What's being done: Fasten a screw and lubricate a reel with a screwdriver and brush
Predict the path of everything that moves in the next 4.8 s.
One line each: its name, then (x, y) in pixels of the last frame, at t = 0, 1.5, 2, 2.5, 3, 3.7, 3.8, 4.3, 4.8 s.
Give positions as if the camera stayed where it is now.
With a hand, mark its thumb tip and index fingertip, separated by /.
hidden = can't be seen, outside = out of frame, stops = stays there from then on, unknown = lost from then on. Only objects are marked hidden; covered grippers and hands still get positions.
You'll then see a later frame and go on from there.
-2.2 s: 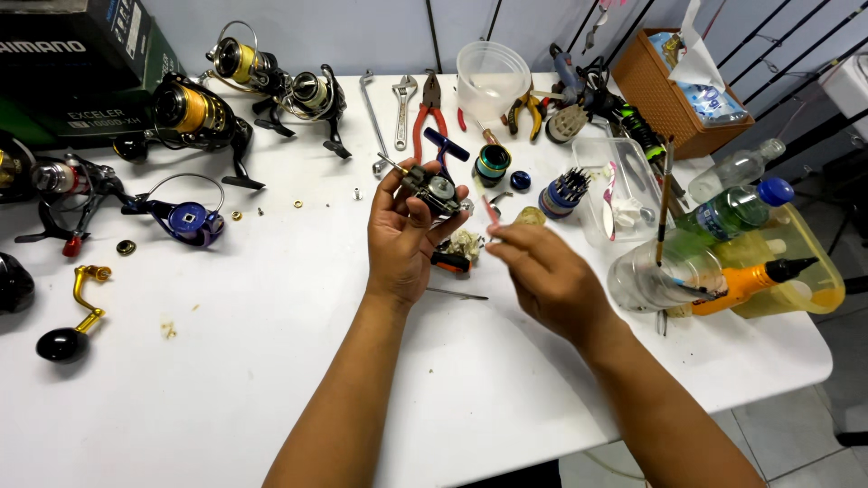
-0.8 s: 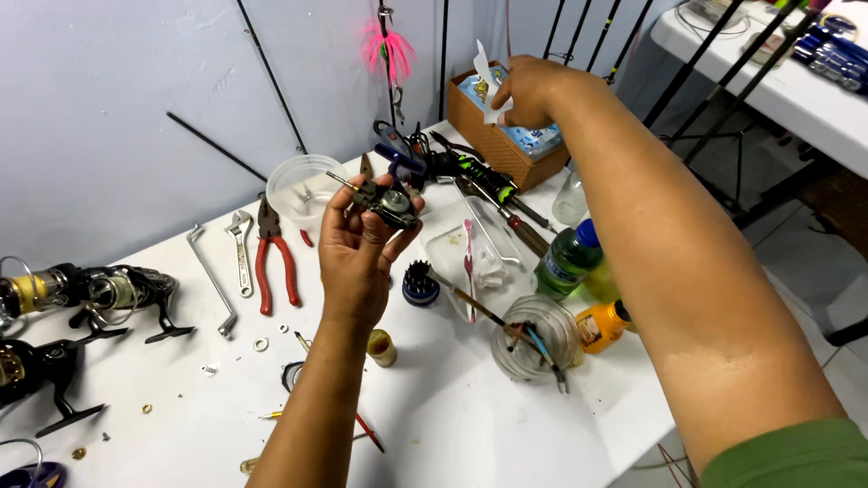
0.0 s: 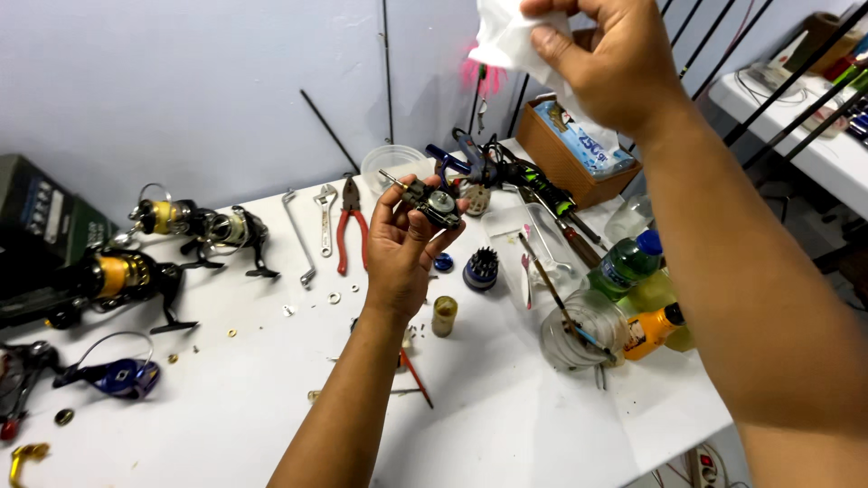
open reel body with blue stem: (437, 203) (445, 274) (501, 195) (546, 173) (521, 179) (485, 184) (486, 190) (468, 218) (442, 213)
white tissue sheet: hidden (695, 118) (689, 106) (686, 100) (689, 77) (653, 185) stops
left hand: (416, 213)/(415, 182) (419, 285)/(432, 244) (483, 197)/(482, 175) (531, 173)/(527, 153) (504, 179)/(504, 157) (464, 185)/(465, 155) (463, 192)/(466, 161) (447, 217)/(454, 185) (422, 211)/(425, 185)
right hand: (533, 37)/(525, 16) (432, 450)/(411, 440) (658, 105)/(653, 105) (679, 117)/(694, 111) (710, 51)/(732, 48) (628, 135)/(640, 138) (580, 192)/(586, 190) (522, 188)/(517, 189) (460, 195)/(461, 189)

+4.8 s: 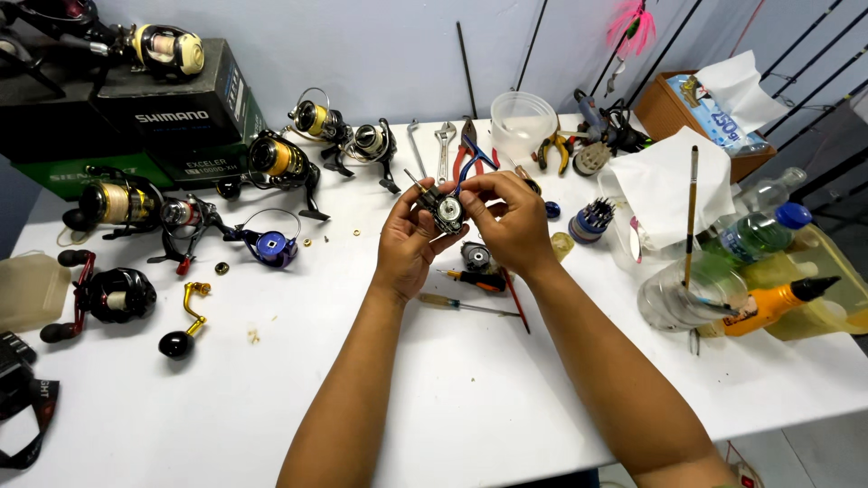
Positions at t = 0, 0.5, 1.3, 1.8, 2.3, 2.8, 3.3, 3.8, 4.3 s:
right hand: (463, 192)/(465, 185) (459, 186)/(459, 180) (454, 205)/(447, 191) (457, 209)/(450, 196) (456, 212)/(449, 198) (452, 211)/(447, 197) (452, 208)/(446, 194) (451, 214)/(444, 198) (451, 206)/(444, 194)

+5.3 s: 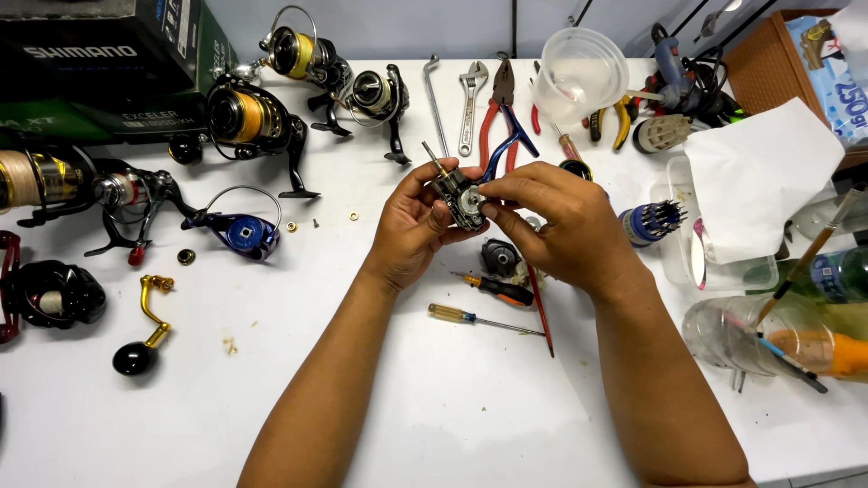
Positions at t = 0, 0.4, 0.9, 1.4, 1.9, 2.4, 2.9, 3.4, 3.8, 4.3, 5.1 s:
open reel body with blue stem: (464, 202) (465, 201) (465, 202) (464, 202) (463, 198) (474, 205) (481, 215) (459, 225) (455, 257) (481, 286) (470, 272)
left hand: (447, 198)/(455, 161) (447, 198)/(455, 161) (448, 199)/(456, 161) (447, 199)/(454, 164) (449, 198)/(459, 164) (449, 204)/(465, 166) (454, 227)/(472, 183) (436, 237)/(443, 188) (432, 262)/(440, 216) (454, 293)/(471, 237) (445, 274)/(458, 227)
right hand: (487, 203)/(477, 190) (488, 203)/(477, 189) (489, 204)/(479, 189) (486, 201)/(475, 184) (475, 203)/(472, 185) (500, 188)/(498, 181) (538, 183)/(539, 177) (568, 238)/(565, 228) (553, 270)/(549, 266) (591, 270)/(595, 263) (555, 300)/(553, 280)

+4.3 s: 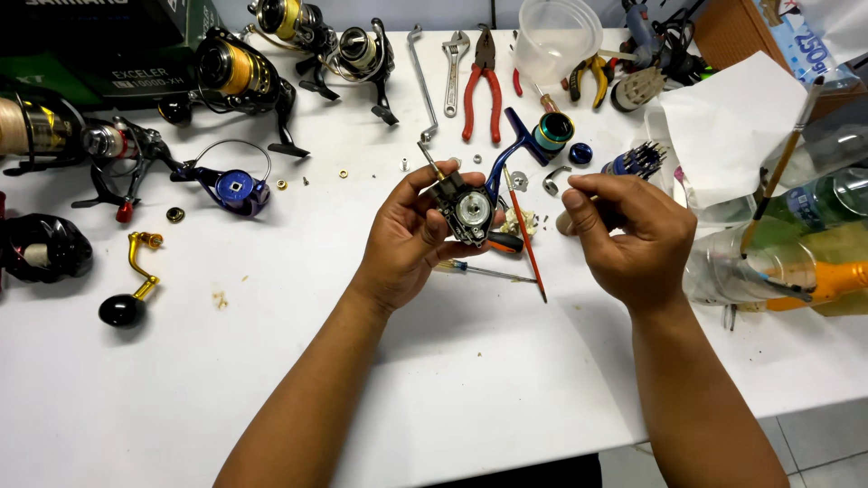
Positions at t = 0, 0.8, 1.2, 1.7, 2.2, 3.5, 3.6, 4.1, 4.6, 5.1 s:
red-handled paintbrush: (525, 236) (537, 229) (569, 218) (626, 214) (599, 235) (594, 252) (584, 256) (573, 269) (556, 285) (576, 288)
left hand: (440, 210)/(455, 166) (431, 198)/(442, 160) (429, 199)/(441, 161) (436, 208)/(448, 170) (439, 204)/(448, 165) (439, 206)/(445, 162) (442, 207)/(447, 162) (450, 217)/(453, 167) stops
right hand: (573, 187)/(575, 180) (542, 240)/(539, 221) (578, 222)/(548, 206) (631, 239)/(611, 213) (575, 241)/(562, 225) (564, 256)/(551, 242) (554, 260)/(543, 245) (541, 273)/(535, 257) (523, 288)/(525, 270) (536, 292)/(541, 269)

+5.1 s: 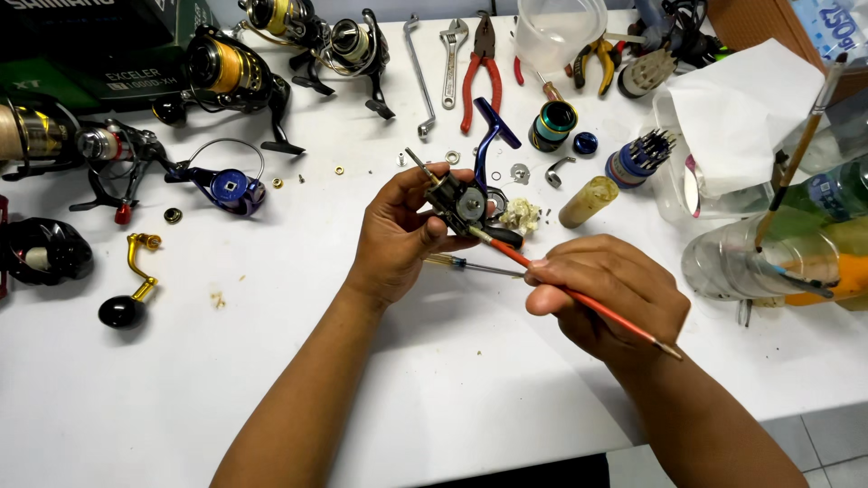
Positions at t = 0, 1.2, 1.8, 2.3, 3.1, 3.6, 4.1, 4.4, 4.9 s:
open reel body with blue stem: (464, 203) (566, 177) (568, 179) (570, 177) (559, 170) (568, 176) (568, 180) (565, 179) (557, 183)
red-handled paintbrush: (570, 291) (723, 148) (754, 155) (735, 224) (723, 252) (713, 248) (729, 253) (720, 253) (734, 240)
left hand: (444, 220)/(447, 165) (557, 182)/(536, 150) (556, 187)/(541, 151) (546, 191)/(539, 145) (531, 183)/(529, 135) (543, 191)/(542, 138) (541, 194)/(543, 139) (539, 192)/(539, 139) (531, 193)/(535, 145)
right hand: (527, 296)/(534, 270) (695, 136)/(702, 164) (774, 126)/(736, 151) (680, 222)/(693, 202) (666, 246)/(674, 224) (661, 237)/(664, 219) (673, 245)/(672, 225) (667, 244)/(666, 224) (660, 228)/(658, 216)

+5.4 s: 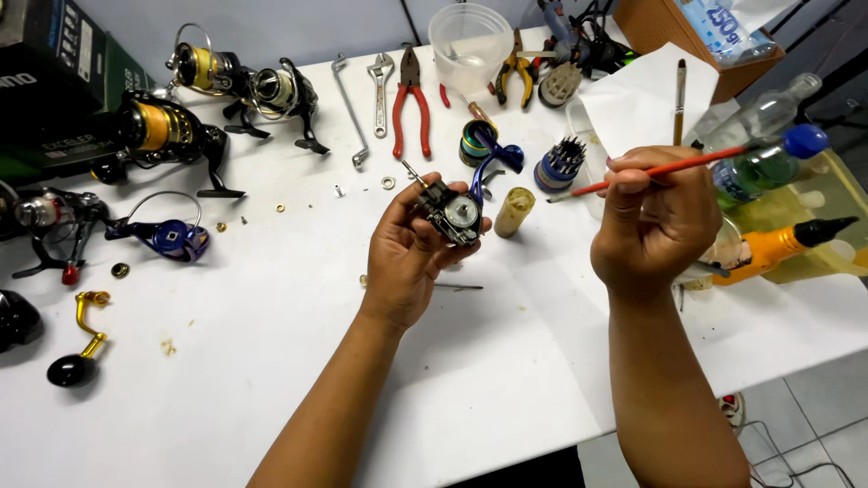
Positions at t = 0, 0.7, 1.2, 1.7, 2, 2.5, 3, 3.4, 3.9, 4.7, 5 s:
open reel body with blue stem: (454, 213) (393, 259) (402, 262) (401, 266) (404, 276) (431, 278) (423, 271) (400, 260) (206, 220) (265, 223) (288, 225)
red-handled paintbrush: (654, 171) (622, 233) (545, 287) (596, 240) (603, 245) (593, 266) (599, 258) (660, 166) (565, 166) (556, 209) (555, 204)
left hand: (422, 226)/(438, 180) (357, 280)/(367, 226) (376, 284)/(379, 238) (405, 289)/(390, 242) (426, 301)/(408, 258) (401, 284)/(422, 232) (422, 286)/(430, 246) (399, 278)/(402, 238) (169, 236)/(155, 194) (227, 237)/(226, 190) (248, 237)/(251, 191)
right hand: (634, 169)/(622, 170) (625, 231)/(644, 213) (502, 303)/(523, 277) (584, 247)/(606, 219) (616, 243)/(625, 227) (564, 283)/(601, 250) (568, 268)/(604, 243) (626, 157)/(649, 127) (562, 163)/(545, 170) (570, 262)/(543, 243) (562, 247)/(540, 237)

